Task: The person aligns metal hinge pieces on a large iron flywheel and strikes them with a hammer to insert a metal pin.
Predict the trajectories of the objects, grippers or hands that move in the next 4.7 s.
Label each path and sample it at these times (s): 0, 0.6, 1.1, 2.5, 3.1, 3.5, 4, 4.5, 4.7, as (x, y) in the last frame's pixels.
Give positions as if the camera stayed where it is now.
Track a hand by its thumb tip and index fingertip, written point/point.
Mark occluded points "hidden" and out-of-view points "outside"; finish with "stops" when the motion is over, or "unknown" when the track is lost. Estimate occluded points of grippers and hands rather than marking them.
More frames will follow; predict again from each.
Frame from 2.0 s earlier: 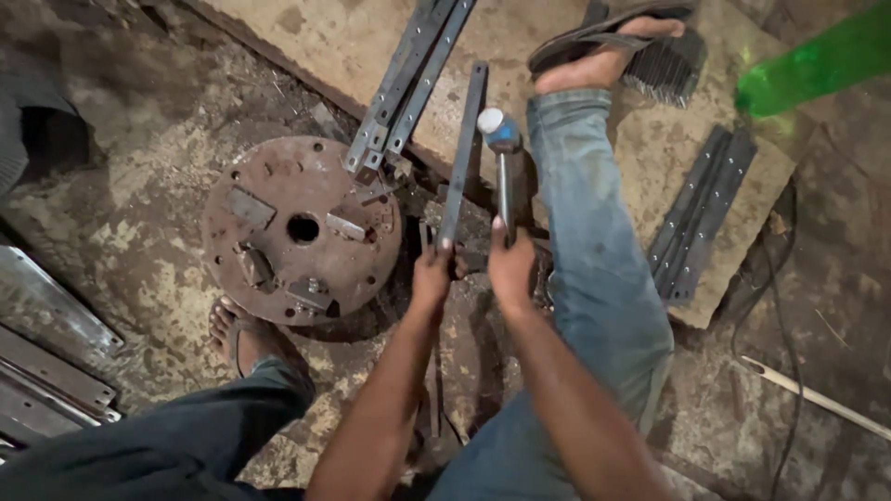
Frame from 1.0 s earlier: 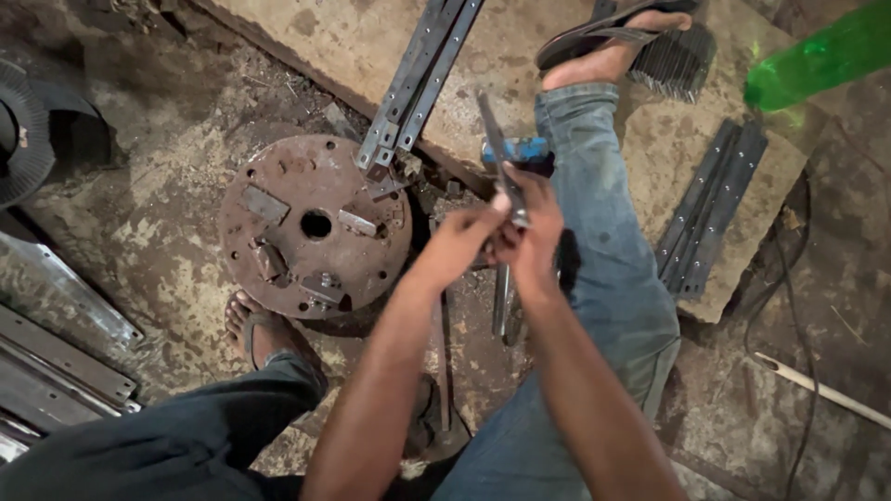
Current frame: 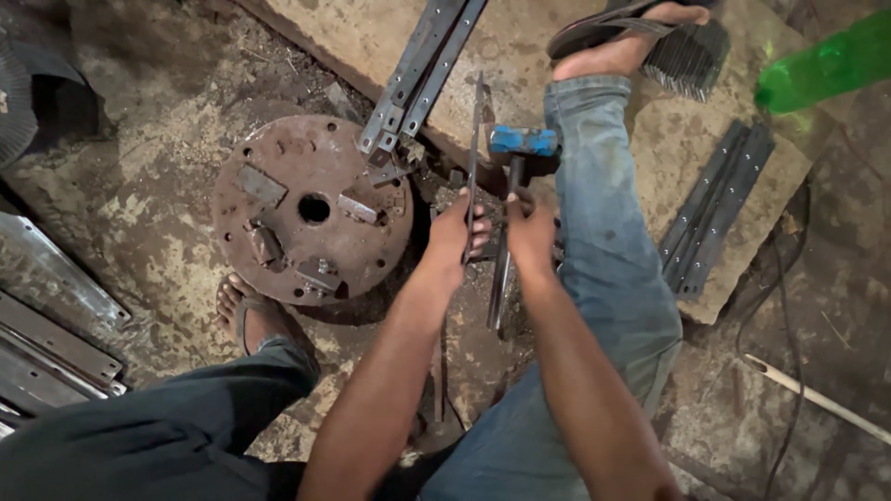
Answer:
blue-headed hammer: (511, 216) (515, 220) (511, 220) (518, 204) (522, 200) (517, 207) (507, 195) (525, 186) (528, 172)
gray metal hinge strip with holes: (473, 170) (461, 176) (461, 170) (484, 150) (491, 152) (480, 154) (479, 160) (479, 173) (474, 184)
left hand: (464, 192)/(478, 214) (445, 199)/(470, 215) (454, 234)/(463, 244) (471, 184)/(500, 192) (486, 187)/(509, 195) (465, 225)/(462, 224) (467, 232)/(465, 244) (466, 253)/(458, 256) (465, 266)/(468, 276)
right hand: (512, 197)/(518, 190) (504, 225)/(517, 222) (507, 205)/(501, 229) (512, 201)/(508, 204) (512, 200)/(506, 208) (515, 191)/(505, 219) (501, 183)/(494, 210) (520, 166)/(511, 194) (520, 161)/(520, 180)

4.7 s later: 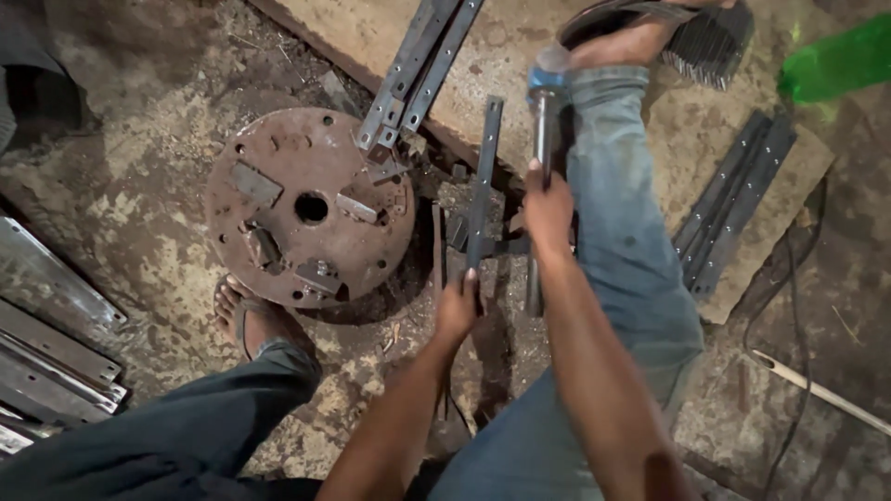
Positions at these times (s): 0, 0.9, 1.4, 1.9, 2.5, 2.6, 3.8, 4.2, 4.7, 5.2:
gray metal hinge strip with holes: (483, 188) (498, 221) (687, 251) (764, 223) stops
gray metal hinge strip with holes: (425, 42) (425, 42) (425, 42) (425, 42) (425, 42) (425, 42) (473, 148) (488, 190) (525, 231) (531, 186)
long rusty metal bar: (439, 285) (439, 285) (446, 309) (458, 311) (467, 318) (467, 318) (467, 318) (467, 318) (435, 332) (410, 348)
left hand: (473, 273)/(476, 282) (490, 280)/(498, 294) (454, 273)/(457, 291) (460, 279)/(459, 292) (434, 192)/(419, 191) (423, 162)/(405, 157) (472, 241)/(476, 238) (472, 282)/(478, 291) (444, 325)/(420, 312) (452, 309)/(441, 283)
right hand: (532, 165)/(532, 184) (491, 205)/(500, 203) (688, 253)/(693, 234) (779, 234)/(804, 210) (525, 258)/(521, 220) (522, 258)/(516, 222) (496, 235)/(502, 218) (491, 199)/(488, 200) (523, 280)/(520, 279) (520, 238)/(520, 232)

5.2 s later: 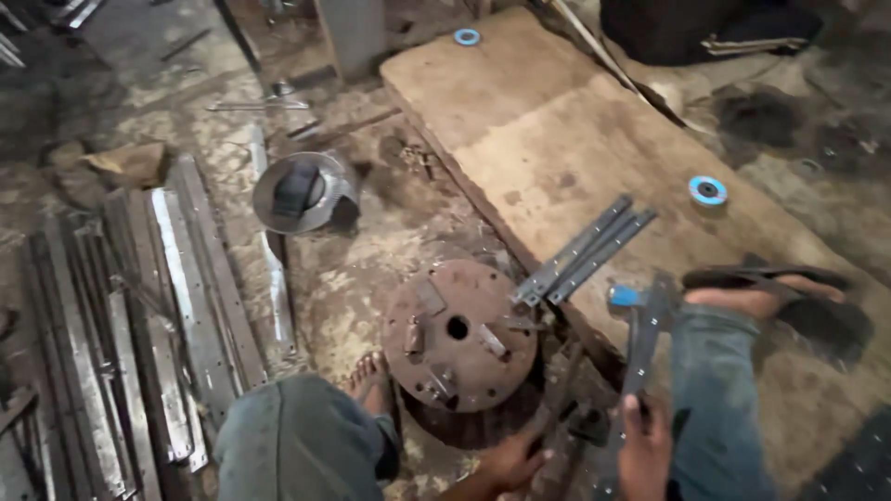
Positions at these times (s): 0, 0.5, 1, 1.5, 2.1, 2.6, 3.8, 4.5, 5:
gray metal hinge strip with holes: (639, 376) (639, 372) (619, 389) (610, 399) (616, 388) (617, 393) (620, 390) (633, 406) (614, 397)
long rusty metal bar: (546, 424) (582, 361) (590, 347) (628, 349) (643, 346) (645, 350) (647, 355) (637, 349) (647, 348)
left hand: (549, 455)/(543, 431) (587, 360)/(584, 348) (586, 357)/(584, 347) (595, 365)/(599, 354) (601, 372)/(607, 363) (604, 375)/(609, 365) (605, 382)/(609, 372) (593, 370)/(597, 361) (602, 368)/(605, 356)
right hand: (629, 401)/(628, 400) (631, 389)/(635, 378) (619, 384)/(617, 385) (620, 385)/(625, 372) (625, 380)/(628, 369) (626, 383)/(629, 372) (628, 382)/(632, 369) (646, 392)/(650, 376) (623, 384)/(635, 368)

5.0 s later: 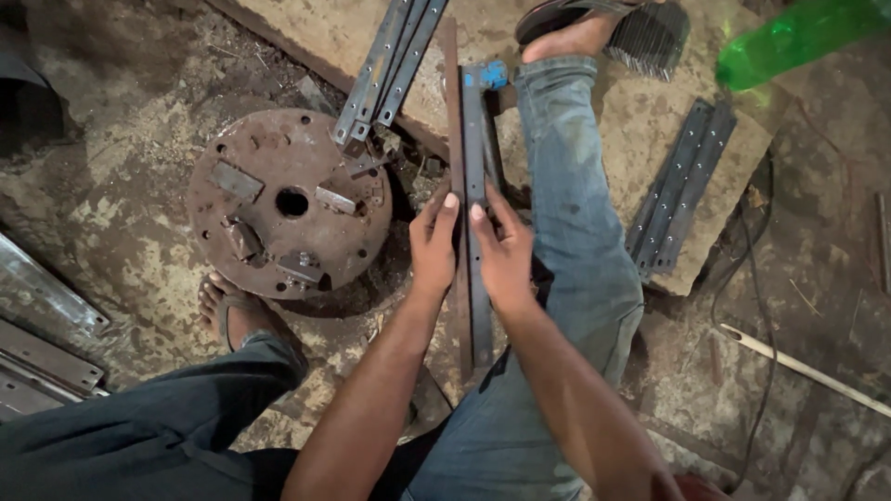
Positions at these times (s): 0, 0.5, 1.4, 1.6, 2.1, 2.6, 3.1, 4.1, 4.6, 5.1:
gray metal hinge strip with holes: (477, 213) (478, 210) (477, 209) (475, 209) (477, 210) (469, 212) (475, 208) (404, 218) (333, 231) (338, 207)
long rusty metal bar: (458, 202) (458, 204) (455, 203) (452, 204) (441, 206) (440, 205) (445, 207) (369, 322) (284, 300) (284, 300)
left hand: (450, 198)/(453, 178) (452, 204)/(457, 186) (452, 204)/(457, 184) (451, 203)/(457, 185) (452, 200)/(444, 178) (444, 197)/(444, 179) (454, 200)/(451, 185) (415, 294)/(409, 278) (298, 303)/(293, 301) (284, 291)/(282, 283)
right hand: (475, 209)/(486, 181) (477, 207)/(488, 180) (476, 208)/(487, 180) (475, 208)/(481, 182) (475, 209)/(484, 183) (468, 211)/(475, 180) (476, 207)/(483, 178) (408, 246)/(413, 216) (352, 216)/(340, 210) (425, 171)/(442, 150)

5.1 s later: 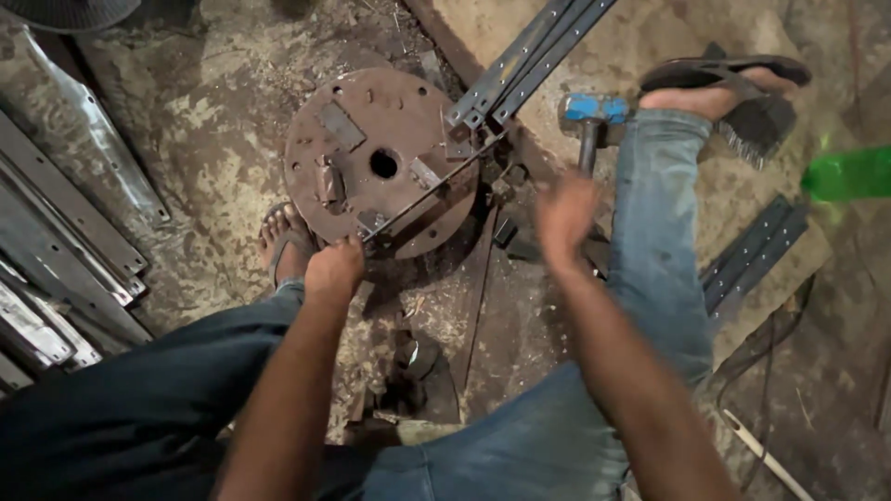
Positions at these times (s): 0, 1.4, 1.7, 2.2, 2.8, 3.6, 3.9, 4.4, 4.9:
blue-headed hammer: (585, 170) (454, 256) (434, 264) (447, 259) (443, 259) (461, 246) stops
gray metal hinge strip with holes: (430, 189) (419, 188) (414, 193) (419, 182) (428, 177) (433, 155) (432, 153) (417, 173) (427, 168)
left hand: (350, 251)/(348, 243) (360, 256)/(358, 257) (347, 262)/(345, 265) (348, 259)/(347, 262) (357, 252)/(355, 251) (370, 234)/(368, 232) (373, 226)/(371, 231) (345, 253)/(344, 253) (358, 243)/(356, 243)
right hand: (535, 188)/(562, 174) (456, 294)/(474, 297) (447, 296)/(464, 292) (454, 297)/(468, 297) (452, 298)/(465, 301) (465, 282)/(473, 287) stops

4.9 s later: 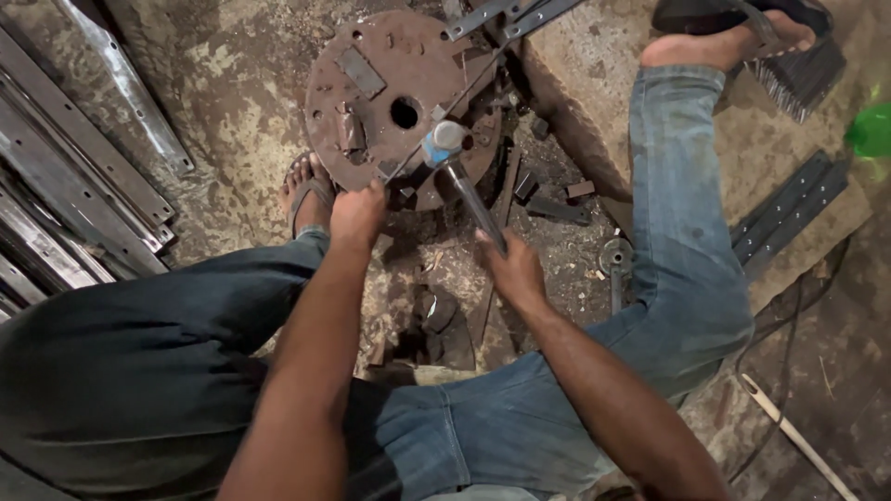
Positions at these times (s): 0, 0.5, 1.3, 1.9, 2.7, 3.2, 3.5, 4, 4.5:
blue-headed hammer: (473, 199) (469, 205) (475, 197) (474, 198) (474, 199) (484, 198) (481, 192) (481, 195) (449, 206)
gray metal hinge strip with holes: (444, 118) (447, 120) (400, 138) (413, 124) (427, 126) (425, 117) (422, 142) (428, 122) (433, 123)
left hand: (374, 196)/(372, 197) (380, 198)/(377, 199) (381, 229)/(379, 242) (378, 225)/(374, 227) (374, 204)/(373, 200) (365, 199)/(366, 195) (351, 212)/(354, 206) (364, 194)/(364, 189) (364, 201)/(363, 194)
right hand: (482, 236)/(487, 245) (483, 242)/(488, 240) (479, 231)/(488, 242) (480, 231)/(488, 246) (482, 234)/(488, 246) (490, 234)/(494, 242) (484, 230)/(488, 242) (481, 236)/(494, 240) (458, 240)/(479, 242)

